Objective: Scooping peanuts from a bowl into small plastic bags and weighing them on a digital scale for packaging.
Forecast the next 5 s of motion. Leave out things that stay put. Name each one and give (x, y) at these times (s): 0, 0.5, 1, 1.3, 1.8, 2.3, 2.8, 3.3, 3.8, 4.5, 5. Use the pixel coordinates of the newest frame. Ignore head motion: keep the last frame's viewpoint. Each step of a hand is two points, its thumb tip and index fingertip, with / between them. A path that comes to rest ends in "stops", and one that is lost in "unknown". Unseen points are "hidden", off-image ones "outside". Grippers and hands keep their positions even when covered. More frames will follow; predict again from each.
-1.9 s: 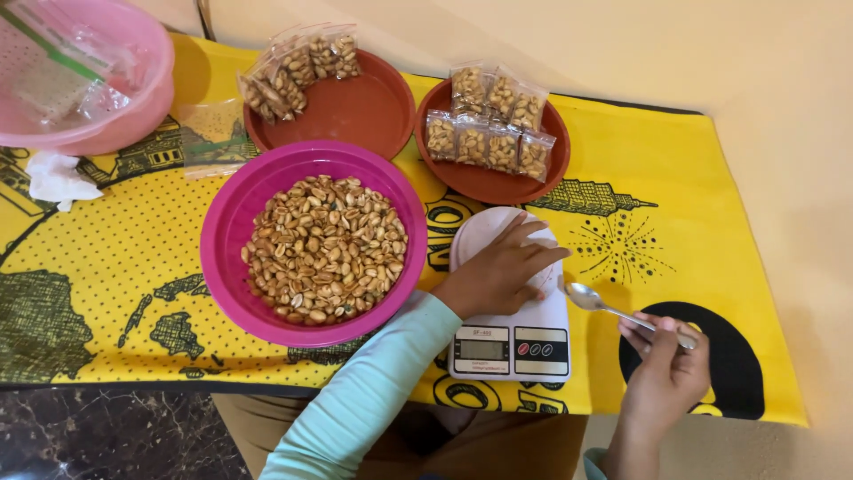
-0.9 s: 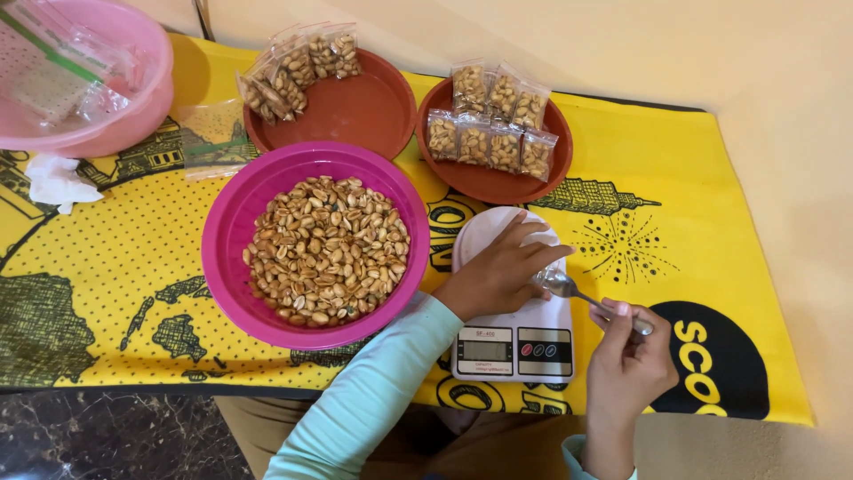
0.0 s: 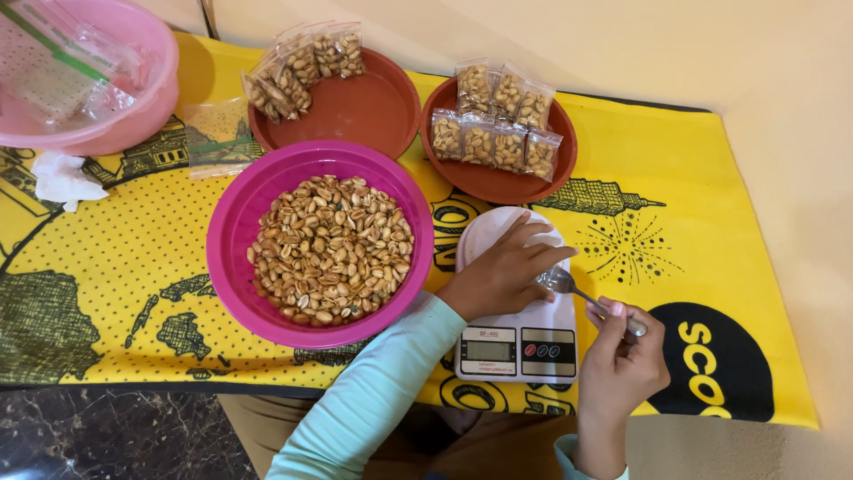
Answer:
metal spoon: (589, 300) (662, 324) (683, 333) (675, 334) (600, 312) (333, 317) (331, 307) stops
small zip bag of peanuts: (548, 276) (536, 267) (533, 264) (532, 263) (525, 258) (528, 258) (527, 259) (533, 248) (518, 259) stops
left hand: (548, 294)/(575, 253) (543, 258)/(546, 225) (524, 242)/(526, 222) (508, 250)/(528, 231) (512, 251)/(530, 233) (506, 255)/(523, 231) (507, 255)/(518, 232) (511, 236)/(513, 215) (502, 221)/(502, 210) stops
right hand: (619, 306)/(620, 305) (710, 334)/(708, 335) (737, 345)/(730, 349) (726, 342)/(718, 348) (654, 327)/(652, 326) (347, 328)/(355, 323) (543, 260)/(564, 253) (551, 251)/(567, 240) (515, 294)/(506, 288) (622, 326)/(629, 317) (529, 327)/(536, 297)

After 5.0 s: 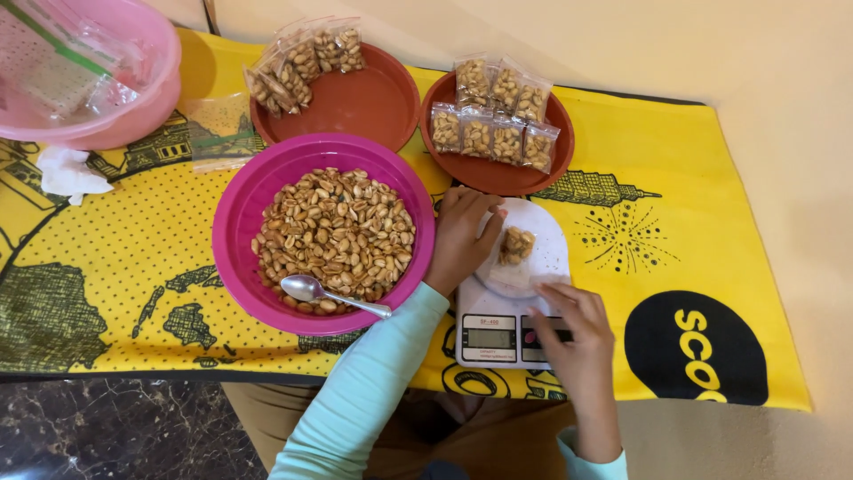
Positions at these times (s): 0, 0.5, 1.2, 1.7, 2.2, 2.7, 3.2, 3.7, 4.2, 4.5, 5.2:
metal spoon: (335, 296) (335, 296) (335, 296) (335, 296) (335, 296) (335, 296) (335, 296) (335, 296) (335, 296) (381, 288) (398, 251)
small zip bag of peanuts: (514, 251) (537, 286) (689, 345) (703, 347) (534, 252) (521, 249) (521, 249) (521, 249) (533, 254) hidden hidden
left hand: (500, 212)/(503, 202) (502, 213)/(506, 202) (554, 275)/(532, 221) (580, 268)/(550, 271) (509, 189)/(503, 175) (494, 187)/(495, 179) (493, 212)/(490, 198) (514, 233)/(502, 236) (544, 271)/(538, 235) (559, 263)/(549, 218) (557, 271)/(548, 214)
right hand: (530, 315)/(538, 285) (548, 310)/(549, 302) (733, 351)/(743, 345) (742, 349)/(755, 346) (562, 258)/(575, 245) (602, 268)/(611, 266) (633, 292)/(637, 290) (575, 277)/(580, 272) (357, 324)/(359, 287) (393, 283)/(389, 269) (421, 221)/(409, 230)

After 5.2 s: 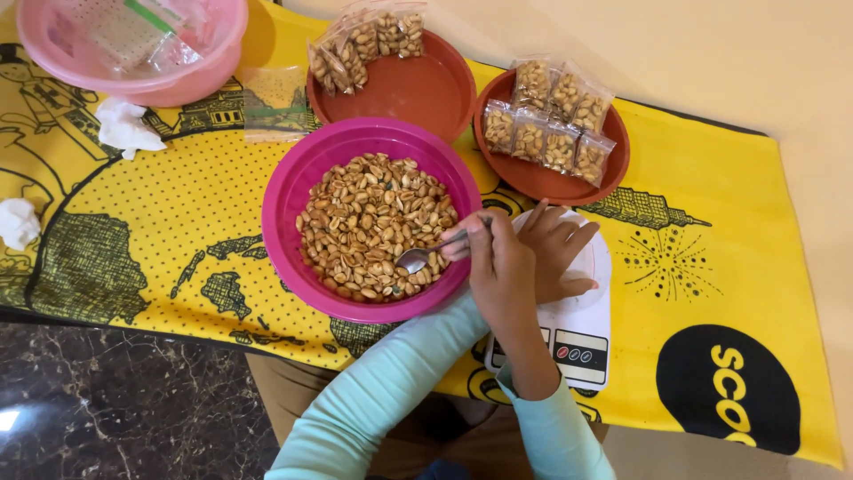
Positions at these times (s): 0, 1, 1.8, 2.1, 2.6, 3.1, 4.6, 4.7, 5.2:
metal spoon: (443, 245) (684, 296) (678, 288) (633, 287) (371, 287) (370, 277) stops
small zip bag of peanuts: hidden (601, 259) (600, 261) (583, 255) (573, 258) stops
left hand: (597, 286)/(597, 227) (585, 286)/(605, 233) (590, 297)/(604, 236) (561, 252)/(579, 220) (582, 241)/(563, 243) (561, 247)/(570, 227) (560, 219)/(568, 204) stops
right hand: (478, 219)/(461, 227) (747, 305)/(737, 293) (745, 296)/(734, 294) (698, 305)/(694, 305) (408, 308)/(405, 297) (490, 292)/(491, 284) (640, 329)/(648, 318) (643, 333)/(651, 322) (597, 328)/(611, 310)

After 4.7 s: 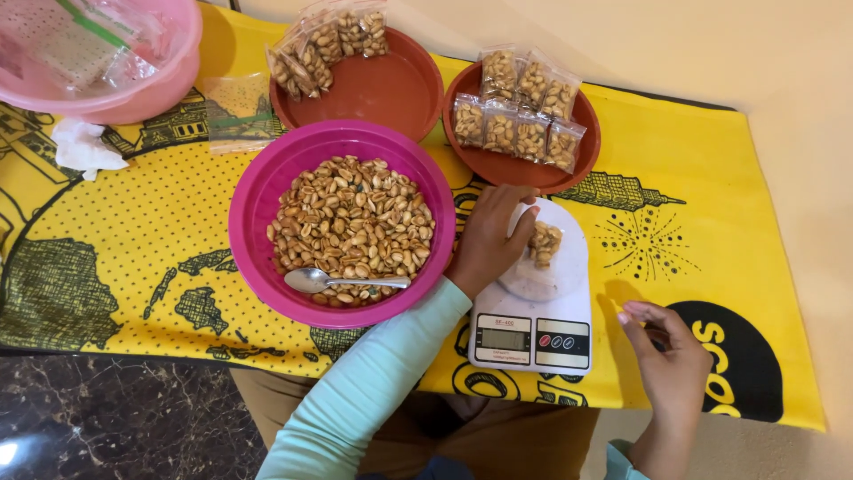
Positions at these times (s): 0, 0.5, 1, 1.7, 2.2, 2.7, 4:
small zip bag of peanuts: (544, 247) (544, 247) (547, 265) (554, 240) (563, 223) (568, 220) (580, 212)
left hand: (532, 210)/(538, 195) (532, 213)/(538, 197) (525, 246)/(555, 236) (560, 233)/(553, 234) (561, 218)/(564, 217) (565, 223)/(563, 221) (565, 219)/(571, 220)
right hand: (624, 317)/(631, 306) (577, 317)/(589, 297) (533, 310)/(541, 290) (566, 235)/(576, 193) (561, 235)/(576, 202) (568, 235)/(591, 199) (580, 234)/(614, 204)

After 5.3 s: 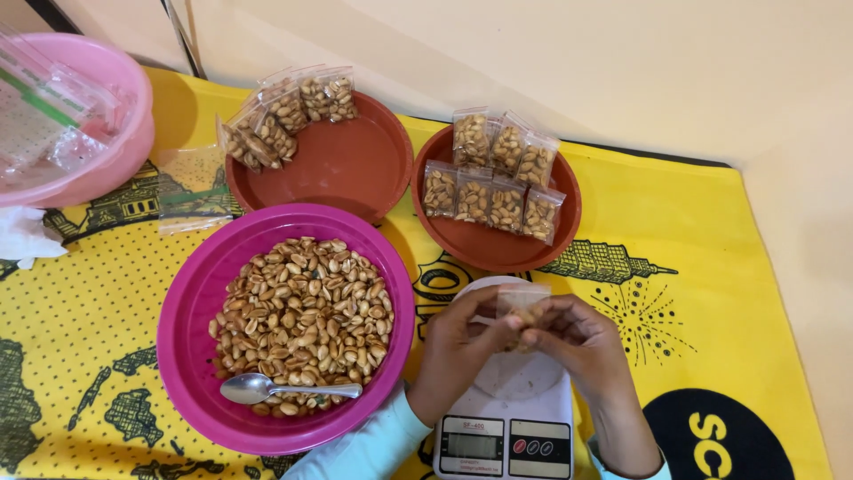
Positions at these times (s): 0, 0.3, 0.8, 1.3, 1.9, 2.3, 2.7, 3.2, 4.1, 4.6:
small zip bag of peanuts: (524, 311) (526, 310) (518, 301) (526, 306) (534, 301) (505, 215) (485, 199) (470, 196) stops
small zip bag of peanuts: (339, 96) (339, 96) (339, 96) (339, 96) (339, 96) (339, 96) (339, 96) (339, 96) (342, 95) (532, 270)
left hand: (515, 322)/(511, 293) (522, 331)/(515, 294) (521, 328)/(507, 286) (515, 327)/(510, 302) (511, 320)/(506, 290) (511, 324)/(503, 337) (512, 329)/(482, 357) (489, 316)/(481, 343) (486, 334)/(493, 312) (494, 327)/(498, 308)
right hand: (524, 342)/(533, 312) (525, 333)/(536, 292) (524, 337)/(534, 302) (529, 330)/(536, 298) (543, 313)/(546, 278) (515, 218)/(538, 200) (477, 183)/(488, 180) (480, 190)/(485, 185) (354, 97)/(353, 97) (536, 272)/(553, 270)

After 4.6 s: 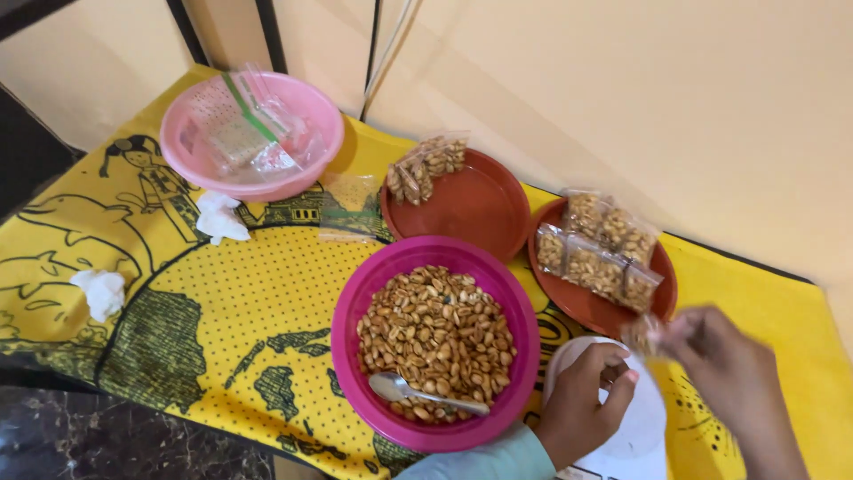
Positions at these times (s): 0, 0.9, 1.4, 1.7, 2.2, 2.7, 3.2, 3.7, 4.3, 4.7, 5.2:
metal spoon: (425, 396) (425, 396) (425, 396) (425, 396) (425, 396) (425, 396) (480, 392) (775, 455) (729, 439) (721, 440) (759, 453)
small zip bag of peanuts: (645, 335) (650, 382) (635, 382) (651, 384) (651, 410) (636, 391) (638, 395) (641, 407) (640, 411) (639, 414) (628, 407)
left hand: (631, 374)/(629, 359) (648, 400)/(647, 400) (636, 402)/(627, 403) (648, 406)/(646, 384) (666, 435)/(660, 387) (654, 400)/(645, 373) (647, 405)/(645, 376) (653, 425)/(652, 388) (645, 429)/(648, 394) (642, 433)/(646, 398) (639, 422)/(640, 387)
right hand: (659, 336)/(672, 337) (641, 412)/(680, 407) (651, 408)/(694, 402) (677, 400)/(714, 406) (715, 418)/(717, 417) (464, 410)/(473, 385) (537, 400)/(529, 385) outside (799, 453)/(777, 448) (796, 451)/(772, 446) (833, 479)/(817, 476)

